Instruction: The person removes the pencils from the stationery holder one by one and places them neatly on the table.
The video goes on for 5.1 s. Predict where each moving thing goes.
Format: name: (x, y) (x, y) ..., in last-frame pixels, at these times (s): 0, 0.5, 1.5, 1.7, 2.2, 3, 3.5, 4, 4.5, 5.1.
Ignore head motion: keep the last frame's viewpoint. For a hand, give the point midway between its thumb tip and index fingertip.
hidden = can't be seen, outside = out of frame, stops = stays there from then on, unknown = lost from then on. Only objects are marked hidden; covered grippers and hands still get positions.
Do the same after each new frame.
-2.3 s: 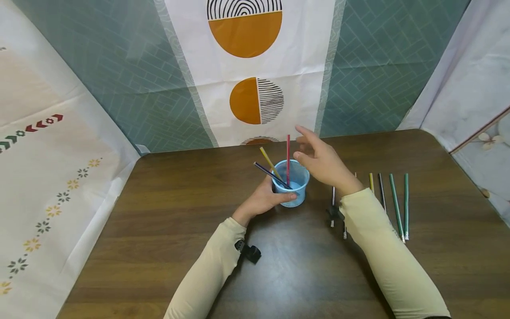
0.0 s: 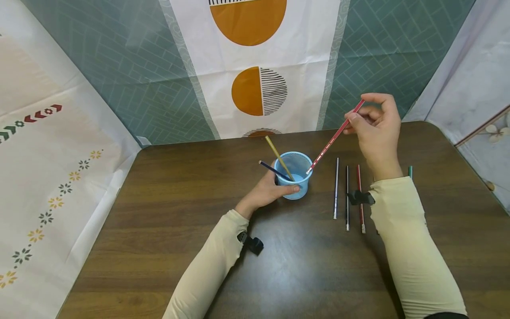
red pencil: (335, 136) (338, 136) (379, 145) (387, 153) (413, 162) (427, 183) (424, 195) (420, 201) (408, 199) (408, 199)
right hand: (354, 105) (358, 104) (391, 107) (398, 116) (418, 126) (427, 149) (424, 166) (421, 173) (424, 166) (360, 126)

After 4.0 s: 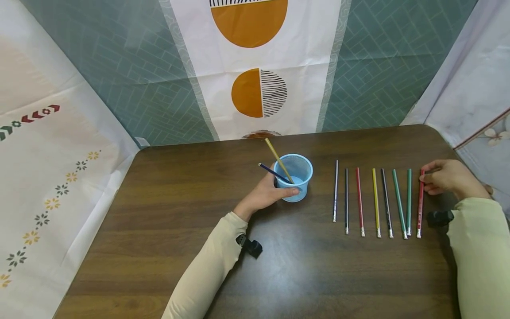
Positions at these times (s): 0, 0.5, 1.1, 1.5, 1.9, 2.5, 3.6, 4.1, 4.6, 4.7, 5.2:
red pencil: (421, 204) (408, 205) stops
yellow pencil: (279, 160) (279, 160) (279, 160) (279, 160) (278, 161) (290, 151) (312, 131) (327, 128) (338, 138) (341, 140) (356, 152)
right hand: (420, 175) (423, 169) (360, 128) (285, 132) (262, 141) (277, 125) (310, 93) (329, 88) (340, 100) (341, 102) (356, 111)

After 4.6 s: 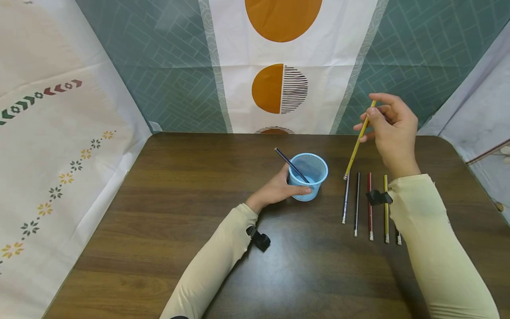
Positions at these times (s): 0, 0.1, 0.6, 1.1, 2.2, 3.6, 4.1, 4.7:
yellow pencil: (359, 140) (362, 143) (377, 156) (408, 163) (476, 206) (458, 216) (458, 221) (457, 229)
right hand: (368, 102) (369, 104) (383, 115) (412, 123) (478, 160) (446, 187) unknown

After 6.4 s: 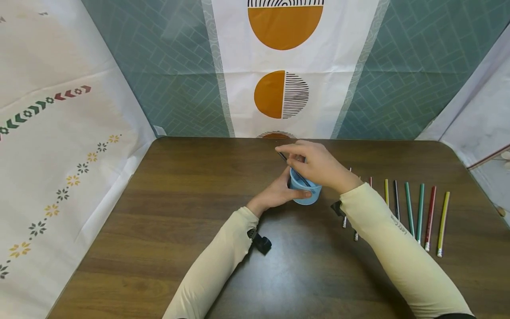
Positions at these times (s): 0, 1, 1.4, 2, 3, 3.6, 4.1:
dark blue pencil: (294, 169) (321, 155) (333, 147) (351, 141) (408, 159) hidden hidden
right hand: (281, 154) (320, 130) (340, 118) (364, 109) (432, 123) unknown

